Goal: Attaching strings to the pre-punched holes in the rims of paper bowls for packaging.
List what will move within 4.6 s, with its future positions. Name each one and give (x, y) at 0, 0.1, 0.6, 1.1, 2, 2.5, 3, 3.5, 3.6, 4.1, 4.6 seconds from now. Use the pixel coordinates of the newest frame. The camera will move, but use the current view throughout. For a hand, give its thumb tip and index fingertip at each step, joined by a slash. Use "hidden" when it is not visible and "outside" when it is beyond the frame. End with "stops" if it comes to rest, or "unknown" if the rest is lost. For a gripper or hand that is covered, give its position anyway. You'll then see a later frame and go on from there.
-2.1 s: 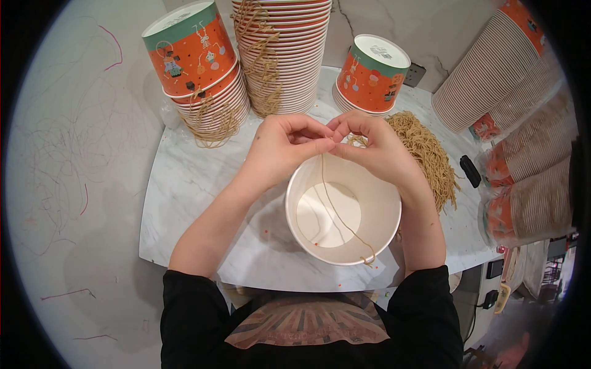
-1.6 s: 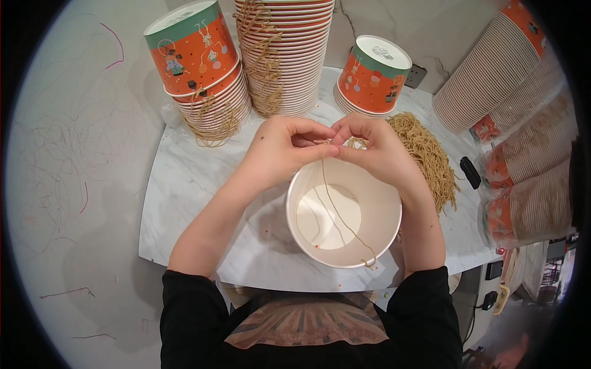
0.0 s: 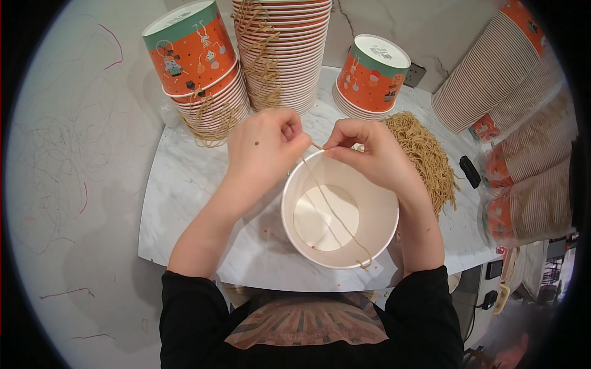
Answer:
orange paper bowl with white interior: (340, 209) (338, 210) (337, 222) (332, 227) (292, 236) (286, 238) (287, 230) (182, 175) (173, 171) (156, 169) (156, 169)
tan twine string: (330, 208) (320, 200) (326, 200) (318, 199) (259, 212) (255, 205) (239, 215) (144, 185) (141, 181) (134, 180) (134, 180)
left hand: (294, 138)/(291, 136) (284, 133)/(281, 133) (311, 130)/(305, 121) (299, 116)/(288, 114) (310, 141)/(306, 130) (303, 139)/(295, 118) (267, 180)/(273, 162) (144, 146)/(146, 138) (140, 146)/(141, 137) (131, 131)/(129, 128) (122, 113)/(110, 98)
right hand: (330, 155)/(334, 155) (329, 156)/(333, 154) (324, 150)/(325, 150) (330, 158)/(327, 162) (326, 181)/(322, 183) (313, 183)/(315, 185) (368, 115)/(371, 111) (373, 67)/(374, 53) (379, 66)/(379, 58) (397, 55)/(400, 50) (393, 52)/(396, 46)

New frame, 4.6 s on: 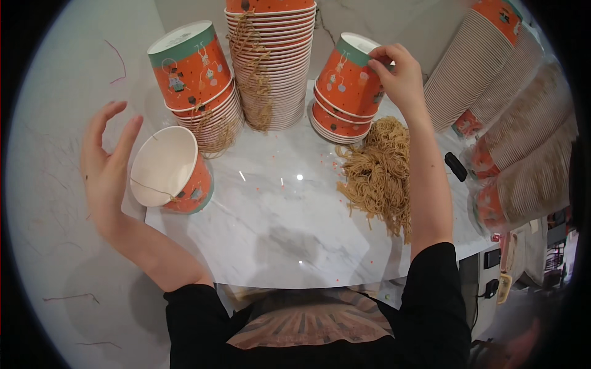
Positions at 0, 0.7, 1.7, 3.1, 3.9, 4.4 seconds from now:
orange paper bowl with white interior: hidden (244, 60) (293, 175) (302, 183) (309, 181) (306, 172)
tan twine string: hidden hidden hidden (319, 143) (330, 138) (324, 147)
orange paper bowl with barcode base: (353, 74) (339, 57) (346, 73) stops
short stack of orange paper bowls: (341, 124) (324, 117) stops
left hand: (134, 121)/(122, 108) (255, 93)/(261, 71) (287, 165)/(288, 151) (311, 150)/(313, 141) (308, 146)/(309, 114) (307, 140)/(307, 108)
right hand: (372, 62)/(374, 56) (378, 121)/(383, 108) (355, 203)/(353, 197) (324, 142)/(325, 135) (335, 132)/(335, 124) (329, 136)/(328, 128)

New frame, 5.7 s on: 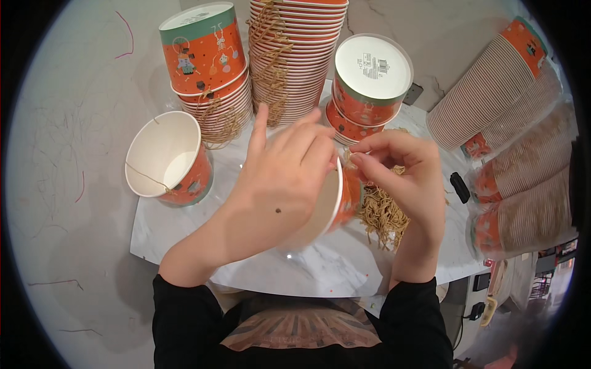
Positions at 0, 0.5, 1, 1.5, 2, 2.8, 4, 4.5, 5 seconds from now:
orange paper bowl with white interior: (319, 198) (326, 240) (322, 260) (314, 259) (307, 237) (310, 229) stops
tan twine string: (346, 159) (322, 170) (301, 199) (279, 161) (293, 165) (309, 161) (316, 162) (312, 159) (312, 170)
left hand: (318, 162)/(325, 156) (316, 169)/(313, 164) (305, 172)/(316, 181) (267, 160)/(267, 116) (283, 158)/(282, 108) (303, 151)/(310, 129) (311, 162)/(316, 151) (311, 153)/(313, 149) (306, 163)/(311, 157)
right hand: (360, 163)/(357, 151) (325, 179)/(322, 170) (312, 203)/(309, 197) (301, 203)/(299, 196) (311, 165)/(310, 150) (313, 157)/(308, 157) (315, 174)/(326, 160) (320, 161)/(323, 154) (323, 172)/(328, 166)

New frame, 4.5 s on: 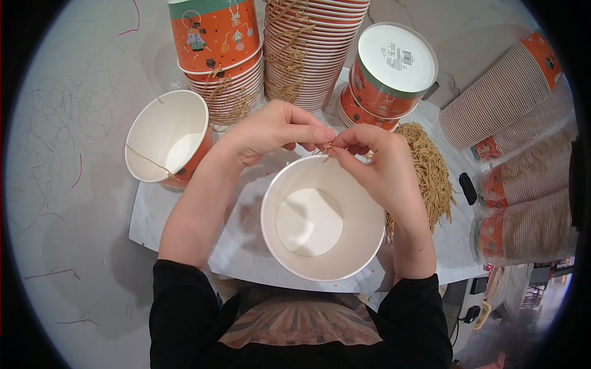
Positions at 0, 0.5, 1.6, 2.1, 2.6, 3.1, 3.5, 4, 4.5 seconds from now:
orange paper bowl with white interior: (323, 218) (322, 222) (321, 226) stops
tan twine string: (328, 149) (327, 160) (325, 163) stops
left hand: (327, 142)/(328, 138) (321, 152)/(326, 146) (316, 159)/(319, 160) (316, 162)/(314, 168) (311, 165)/(314, 168) (318, 164)/(319, 164) (316, 163)/(318, 162) (314, 163)/(317, 162) (311, 159)/(315, 159)
right hand: (336, 151)/(339, 144) (340, 163)/(345, 157) (332, 162)/(336, 155) (334, 175)/(336, 168) (342, 174)/(344, 167) (322, 164)/(337, 160) (331, 156)/(343, 151) (332, 165)/(338, 159) (321, 184)/(334, 152)

